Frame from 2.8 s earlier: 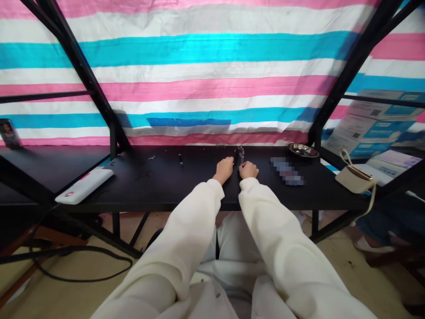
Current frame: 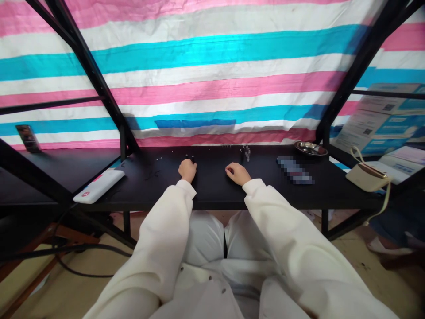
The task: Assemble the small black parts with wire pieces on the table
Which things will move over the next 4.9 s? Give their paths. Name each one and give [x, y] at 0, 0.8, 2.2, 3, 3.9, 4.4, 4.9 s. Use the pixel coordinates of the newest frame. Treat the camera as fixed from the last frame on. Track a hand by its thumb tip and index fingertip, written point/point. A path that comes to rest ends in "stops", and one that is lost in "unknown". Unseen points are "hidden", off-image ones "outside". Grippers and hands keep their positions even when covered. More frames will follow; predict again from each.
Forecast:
small black cylindrical part: hidden hidden [226, 161] [214, 163] [216, 164] [220, 166] [224, 162]
thin silvery wire piece: hidden [247, 158] [247, 157] [231, 162] [228, 162] stops
left hand: [196, 164]/[193, 165] [199, 163]/[195, 166] [228, 161]/[228, 160] [216, 163]/[215, 162] [217, 163]/[216, 162] [223, 165]/[222, 164] [226, 160]/[224, 160]
right hand: [227, 170]/[226, 172] [243, 166]/[242, 166] [240, 164]/[246, 160] [233, 168]/[232, 166] [234, 163]/[231, 166] [233, 164]/[229, 165] [230, 166]/[226, 167]

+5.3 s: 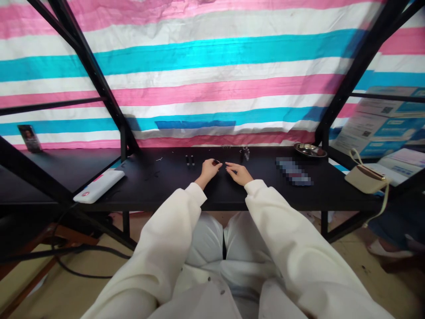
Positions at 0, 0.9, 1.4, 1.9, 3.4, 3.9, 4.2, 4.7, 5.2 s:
small black cylindrical part: [217, 162] [198, 160] stops
small black cylindrical part: hidden hidden hidden hidden [238, 157] [226, 166] [221, 166] [216, 164] [216, 165]
left hand: [221, 164]/[219, 165] [201, 163]/[197, 164] [201, 165]/[196, 165] [214, 170]/[211, 176] [215, 170]/[213, 174] [221, 169]/[226, 157] [220, 168]/[223, 165] [216, 166]/[218, 162] [216, 165]/[217, 162]
right hand: [228, 170]/[224, 171] [229, 170]/[227, 174] [231, 170]/[229, 173] [246, 165]/[248, 163] [235, 159]/[235, 159] [225, 170]/[224, 169] [224, 171]/[224, 171] [229, 170]/[227, 171] [230, 171]/[229, 170]

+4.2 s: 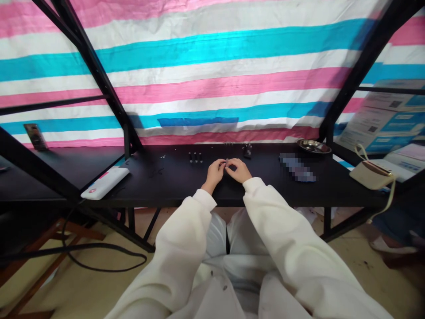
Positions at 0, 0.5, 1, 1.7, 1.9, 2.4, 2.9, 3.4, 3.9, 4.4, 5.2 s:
small black cylindrical part: [224, 163] [219, 161] [219, 161] [222, 161] [225, 164] [222, 165] [206, 157] stops
small black cylindrical part: hidden hidden hidden hidden hidden hidden hidden [250, 161] [232, 162] [221, 165] [221, 164]
left hand: [224, 165]/[226, 162] [219, 162]/[221, 159] [219, 162]/[221, 159] [221, 162]/[225, 158] [224, 164]/[227, 163] [228, 165]/[226, 167] [210, 161]/[208, 162] [210, 164]/[207, 164] [230, 167]/[231, 160] [225, 165]/[224, 164] [226, 166]/[225, 165]
right hand: [227, 168]/[228, 168] [232, 167]/[230, 167] [233, 168]/[232, 167] [234, 167]/[232, 167] [233, 167]/[231, 166] [228, 168]/[228, 169] [229, 170]/[227, 172] [247, 163]/[247, 160] [235, 165]/[235, 165] [244, 159]/[246, 156] [243, 163]/[246, 159]

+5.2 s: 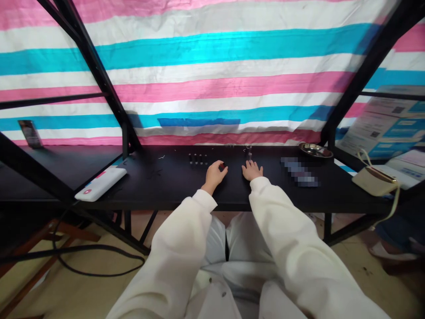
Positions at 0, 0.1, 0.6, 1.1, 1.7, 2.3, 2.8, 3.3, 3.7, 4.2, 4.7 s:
small black cylindrical part: [221, 167] [221, 166] [219, 165] [219, 165] [223, 165] [226, 165] [226, 165] [227, 167] [216, 160] [211, 160] [211, 159]
thin silvery wire piece: [250, 157] [249, 158] [244, 158] [232, 160] [230, 163] [229, 163] [230, 163] hidden hidden hidden hidden
left hand: [227, 169]/[225, 167] [227, 168]/[225, 167] [219, 160]/[222, 164] [219, 158]/[222, 164] [223, 162]/[227, 166] [226, 161]/[227, 169] [227, 162]/[228, 163] [232, 167]/[230, 169] [219, 164]/[217, 164] [214, 164]/[212, 164] [213, 165]/[211, 166]
right hand: [244, 165]/[247, 161] [243, 167]/[246, 163] [242, 165]/[239, 164] [239, 159]/[239, 161] [235, 162]/[237, 163] [234, 164]/[236, 165] [233, 166]/[234, 167] [232, 167]/[234, 167] [230, 169]/[232, 167] [230, 169]/[231, 168] [236, 165]/[238, 164]

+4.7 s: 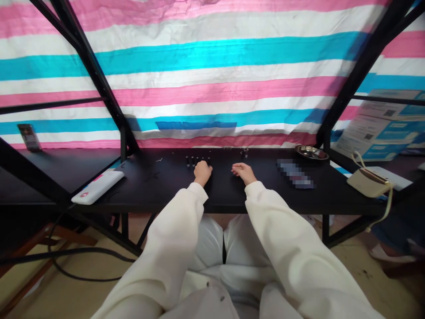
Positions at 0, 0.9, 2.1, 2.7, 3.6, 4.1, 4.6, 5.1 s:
small black cylindrical part: hidden [243, 155] [229, 171] [217, 167] [221, 170] [225, 170] [224, 170] [224, 166]
left hand: [211, 168]/[209, 169] [224, 173]/[222, 178] [227, 172]/[231, 165] [217, 167]/[219, 166] [223, 169]/[222, 169] [225, 170]/[223, 172] [224, 169]/[221, 172] [205, 164]/[209, 168]
right hand: [233, 167]/[235, 167] [240, 159]/[246, 157] [227, 173]/[228, 175] [228, 168]/[226, 166] [232, 169]/[231, 166] [229, 172]/[228, 162] [226, 173]/[224, 166] [223, 169]/[224, 171]

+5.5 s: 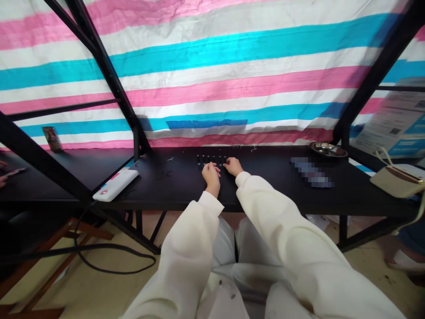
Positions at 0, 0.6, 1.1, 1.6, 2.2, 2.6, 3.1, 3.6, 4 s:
left hand: [211, 163]/[215, 165] [234, 174]/[237, 170] [241, 180]/[241, 172] unknown
right hand: [224, 165]/[225, 165] [237, 172]/[239, 167] [243, 178]/[242, 170] [243, 178]/[242, 171] unknown

